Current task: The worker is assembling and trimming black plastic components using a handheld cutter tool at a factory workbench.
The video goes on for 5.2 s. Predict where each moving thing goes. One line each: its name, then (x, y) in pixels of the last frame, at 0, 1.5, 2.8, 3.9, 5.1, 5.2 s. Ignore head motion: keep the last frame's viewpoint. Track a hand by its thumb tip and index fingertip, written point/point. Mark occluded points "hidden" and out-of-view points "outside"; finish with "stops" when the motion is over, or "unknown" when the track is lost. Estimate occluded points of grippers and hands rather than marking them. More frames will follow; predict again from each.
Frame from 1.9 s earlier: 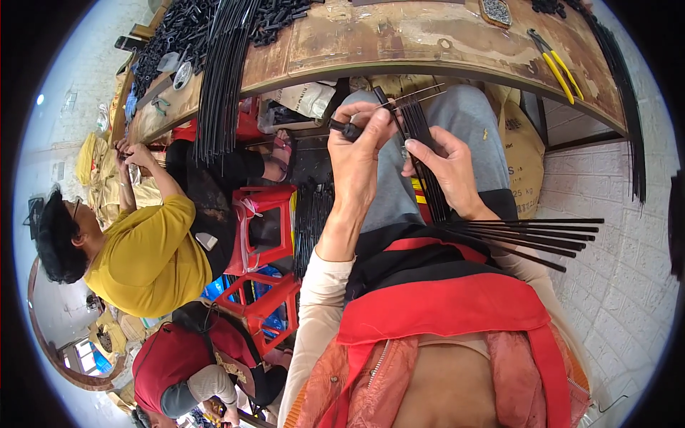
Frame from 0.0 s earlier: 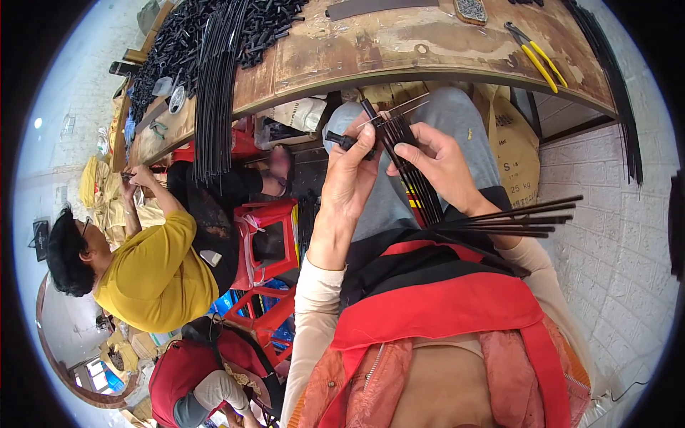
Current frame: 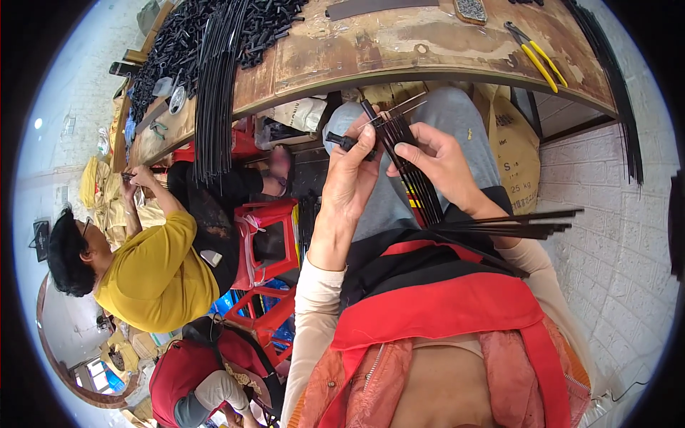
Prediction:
bundle of black umbrella ribs: (415, 180) (418, 181) (412, 173) (411, 171) (382, 162) (382, 161)
black plastic umbrella runner: (345, 141) (367, 96) (361, 85) (358, 90) (336, 97) (336, 96)
left hand: (369, 129)/(374, 110) (367, 99)/(383, 86) (361, 94)/(366, 79) (365, 116)/(343, 97) (343, 126)/(339, 111) (343, 125)/(340, 110)
right hand: (399, 148)/(393, 144) (401, 146)/(384, 131) (396, 136)/(380, 120) (394, 137)/(378, 120) (377, 146)/(376, 136) (377, 146)/(375, 135)

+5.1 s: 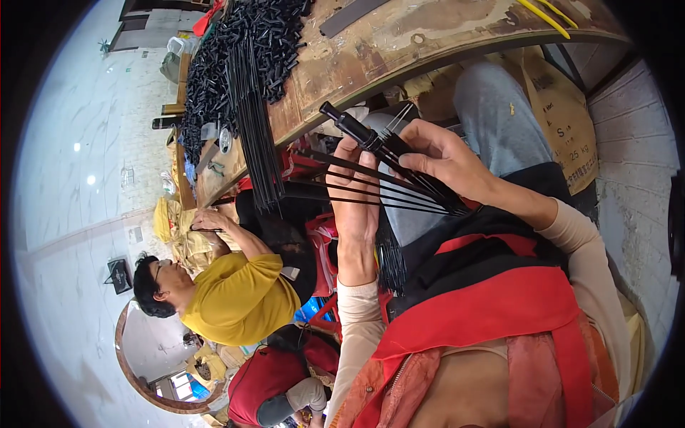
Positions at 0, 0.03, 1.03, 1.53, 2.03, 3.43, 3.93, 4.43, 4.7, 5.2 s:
bundle of black umbrella ribs: (412, 178) (412, 177) (409, 168) (416, 177) (402, 161) (402, 168) (399, 174) (406, 161) (428, 138) (426, 146)
black plastic umbrella runner: (349, 125) (348, 125) (347, 121) (354, 119) (357, 97) (353, 110) (352, 119) (368, 117) (402, 105) (407, 100)
yellow-handled cutting pliers: (544, 11) (544, 11) (544, 11) (544, 11) (544, 11) (544, 11) (544, 11) (544, 11) outside (524, 132)
left hand: (365, 151)/(359, 136) (364, 151)/(359, 134) (362, 145)/(362, 121) (367, 141)/(370, 119) (386, 136)/(378, 117) (396, 133)/(395, 121) (401, 143)/(401, 135) (407, 140)/(413, 140) (454, 130)/(440, 105) (458, 136)/(459, 112)
right hand: (402, 164)/(399, 153) (402, 164)/(398, 152) (405, 152)/(392, 149) (411, 156)/(402, 154) (411, 147)/(404, 135) (411, 148)/(408, 139) (409, 149)/(386, 150) (481, 138)/(474, 120) outside (524, 146)/(501, 122)

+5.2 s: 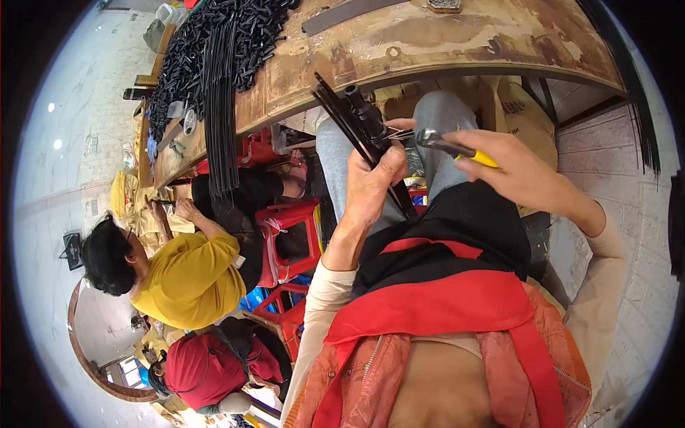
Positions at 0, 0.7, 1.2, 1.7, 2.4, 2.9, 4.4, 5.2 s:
bundle of black umbrella ribs: (372, 152) (383, 169) (365, 169) (365, 171) (361, 174) (353, 172) (364, 165) (362, 161)
black plastic umbrella runner: (364, 110) (387, 127) (363, 124) (360, 129) (359, 131) (342, 130) (354, 117) (354, 121)
yellow-handled cutting pliers: (462, 151) (468, 164) (443, 167) (446, 186) (440, 185) (428, 179) (429, 153) (437, 130)
left hand: (401, 147)/(410, 126) (421, 174)/(427, 143) (399, 167)/(410, 138) (392, 172)/(409, 141) (390, 176)/(391, 164) (375, 167)/(384, 167) (389, 150)/(392, 163) (386, 151)/(389, 163)
right hand: (463, 163)/(446, 140) (482, 187)/(475, 146) (466, 185)/(466, 154) (446, 192)/(461, 199) (437, 186)/(443, 198) (425, 193)/(452, 209) (424, 172)/(460, 171) (467, 135)/(414, 105)

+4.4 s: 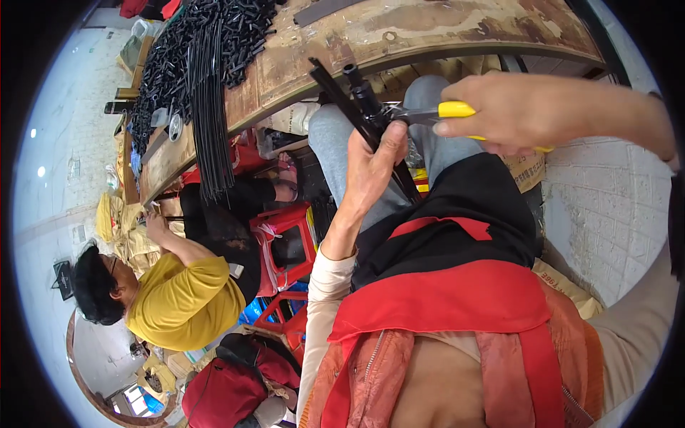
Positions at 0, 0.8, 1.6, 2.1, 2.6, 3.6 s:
black plastic umbrella runner: (364, 93) (365, 97) (376, 99) (377, 89) (365, 87) (364, 110)
yellow-handled cutting pliers: (449, 117) (449, 100) (470, 126) (459, 115) (446, 115) (449, 141)
left hand: (402, 123)/(404, 138) (401, 123)/(401, 138) (410, 135)/(406, 141) (407, 124)/(403, 135) (395, 115)/(395, 105) (396, 140)/(397, 126)
right hand: (444, 137)/(474, 137) (473, 106)/(426, 77) (482, 146)/(446, 118) (482, 141)/(458, 107) (476, 135)/(452, 108) (460, 157)/(452, 144)

